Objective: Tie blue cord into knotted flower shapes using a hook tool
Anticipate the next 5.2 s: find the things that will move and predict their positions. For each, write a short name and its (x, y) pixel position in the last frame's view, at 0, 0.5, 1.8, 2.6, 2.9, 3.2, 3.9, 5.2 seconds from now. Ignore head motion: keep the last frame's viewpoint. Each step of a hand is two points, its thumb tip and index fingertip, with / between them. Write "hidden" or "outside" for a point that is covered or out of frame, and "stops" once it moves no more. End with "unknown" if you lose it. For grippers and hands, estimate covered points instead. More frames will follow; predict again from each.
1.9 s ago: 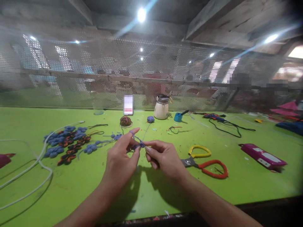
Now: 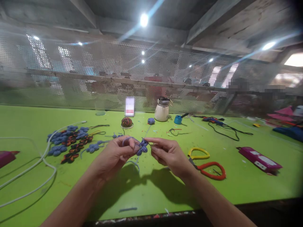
left hand: (140, 147)/(133, 147) (142, 144)/(132, 124) (128, 135)/(128, 141) (127, 135)/(126, 144) (145, 144)/(143, 131) (145, 148)/(144, 135) (144, 151)/(150, 141) (144, 146)/(140, 133)
right hand: (151, 148)/(143, 139) (150, 148)/(142, 140) (156, 155)/(147, 146) (152, 154)/(144, 146) (148, 152)/(139, 145) (148, 149)/(140, 143) (145, 150)/(140, 147) (150, 147)/(146, 141)

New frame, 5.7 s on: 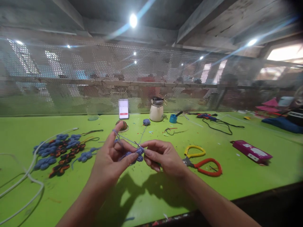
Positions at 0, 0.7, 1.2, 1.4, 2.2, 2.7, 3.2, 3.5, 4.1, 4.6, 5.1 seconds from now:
blue knotted cord flower: (137, 154) (135, 156) (133, 155) (133, 155) (130, 155) (132, 155) (135, 153) (136, 153) (135, 152) (134, 151) (137, 155)
left hand: (140, 153)/(121, 124) (136, 155)/(124, 129) (134, 154)/(121, 125) (134, 154)/(121, 125) (131, 152)/(123, 127) (133, 151)/(126, 128) (135, 149)/(130, 132) (137, 150)/(126, 127) (137, 151)/(127, 129) (136, 150)/(127, 130) (137, 157)/(141, 136)
right hand: (145, 152)/(140, 148) (144, 155)/(138, 147) (145, 154)/(139, 149) (146, 154)/(140, 150) (148, 155)/(141, 153) (147, 156)/(141, 154) (145, 152)/(142, 150) (145, 150)/(141, 149) (144, 151)/(137, 145) (144, 150)/(137, 145) (139, 154)/(138, 153)

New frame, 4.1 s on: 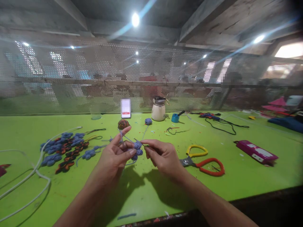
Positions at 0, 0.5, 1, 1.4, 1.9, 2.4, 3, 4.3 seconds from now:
blue knotted cord flower: (137, 150) (136, 149) (139, 154) (137, 152) (134, 150) (134, 150) (132, 151) (130, 153)
thin metal crochet hook with dark handle: (148, 146) (150, 146) (148, 155) (146, 151) (143, 146) (150, 147) (152, 148) (152, 150)
left hand: (139, 149)/(129, 127) (138, 149)/(129, 128) (139, 155)/(143, 134) (138, 151)/(134, 133) (134, 150)/(130, 129) (135, 150)/(131, 128) (132, 151)/(130, 130) (130, 153)/(134, 132)
right hand: (146, 149)/(139, 144) (145, 149)/(139, 143) (140, 152)/(139, 152) (143, 149)/(139, 145) (144, 150)/(140, 144) (148, 149)/(141, 147) (149, 150)/(143, 148) (152, 151)/(144, 150)

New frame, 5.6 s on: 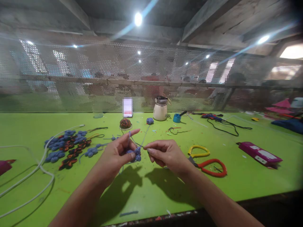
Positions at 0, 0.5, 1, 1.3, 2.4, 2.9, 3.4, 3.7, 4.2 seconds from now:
blue knotted cord flower: (135, 154) (141, 149) (135, 151) (134, 151) (144, 156) (147, 150) (167, 125) (168, 128) (168, 135)
thin metal crochet hook with dark handle: (146, 149) (152, 153) (150, 147) (153, 147) (153, 149) (153, 143) (176, 130) (173, 129) (172, 135)
left hand: (138, 153)/(138, 130) (143, 151)/(148, 137) (135, 150)/(135, 127) (134, 150)/(136, 128) (146, 155)/(146, 139) (145, 150)/(140, 131) (114, 132)/(115, 135) (113, 132)/(113, 141) (116, 135)/(115, 135)
right hand: (147, 151)/(143, 150) (147, 145)/(145, 147) (149, 149)/(145, 148) (152, 149)/(145, 147) (148, 145)/(148, 147) (147, 147)/(151, 148) (171, 122)/(173, 125) (170, 120)/(166, 118) (164, 130)/(166, 131)

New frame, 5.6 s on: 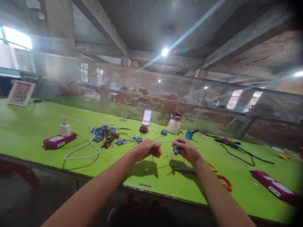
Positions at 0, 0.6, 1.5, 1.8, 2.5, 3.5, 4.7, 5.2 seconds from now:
blue knotted cord flower: (175, 149) (171, 152) (162, 150) (158, 151) (157, 145) (162, 148) (158, 145) (159, 143)
thin metal crochet hook with dark handle: (178, 142) (173, 145) (166, 145) (166, 144) (169, 145) (169, 145) (165, 145) (168, 147)
left hand: (160, 144)/(161, 153) (162, 149)/(159, 157) (164, 147)/(165, 142) (164, 146)/(164, 140) (160, 144)/(161, 135) (166, 148)/(162, 137) (161, 148)/(155, 125) (164, 144)/(156, 125)
right hand: (173, 143)/(174, 144) (169, 147)/(170, 148) (162, 145)/(163, 146) (162, 145)/(160, 145) (166, 144)/(162, 140) (164, 142)/(166, 145) (163, 146)/(159, 143) (165, 142)/(163, 140)

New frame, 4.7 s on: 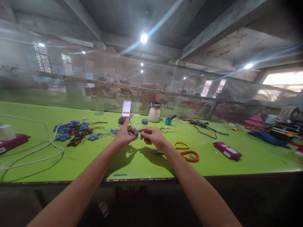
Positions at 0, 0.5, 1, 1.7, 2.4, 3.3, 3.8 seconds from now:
left hand: (139, 136)/(131, 114) (141, 132)/(132, 113) (139, 130)/(131, 119) (136, 129)/(132, 117) (138, 131)/(137, 122) (136, 130)/(135, 119) (138, 133)/(140, 124)
right hand: (140, 134)/(137, 131) (141, 130)/(140, 128) (141, 130)/(139, 128) (142, 130)/(141, 131) (142, 131)/(141, 134) (141, 129)/(142, 133) (141, 131)/(142, 136)

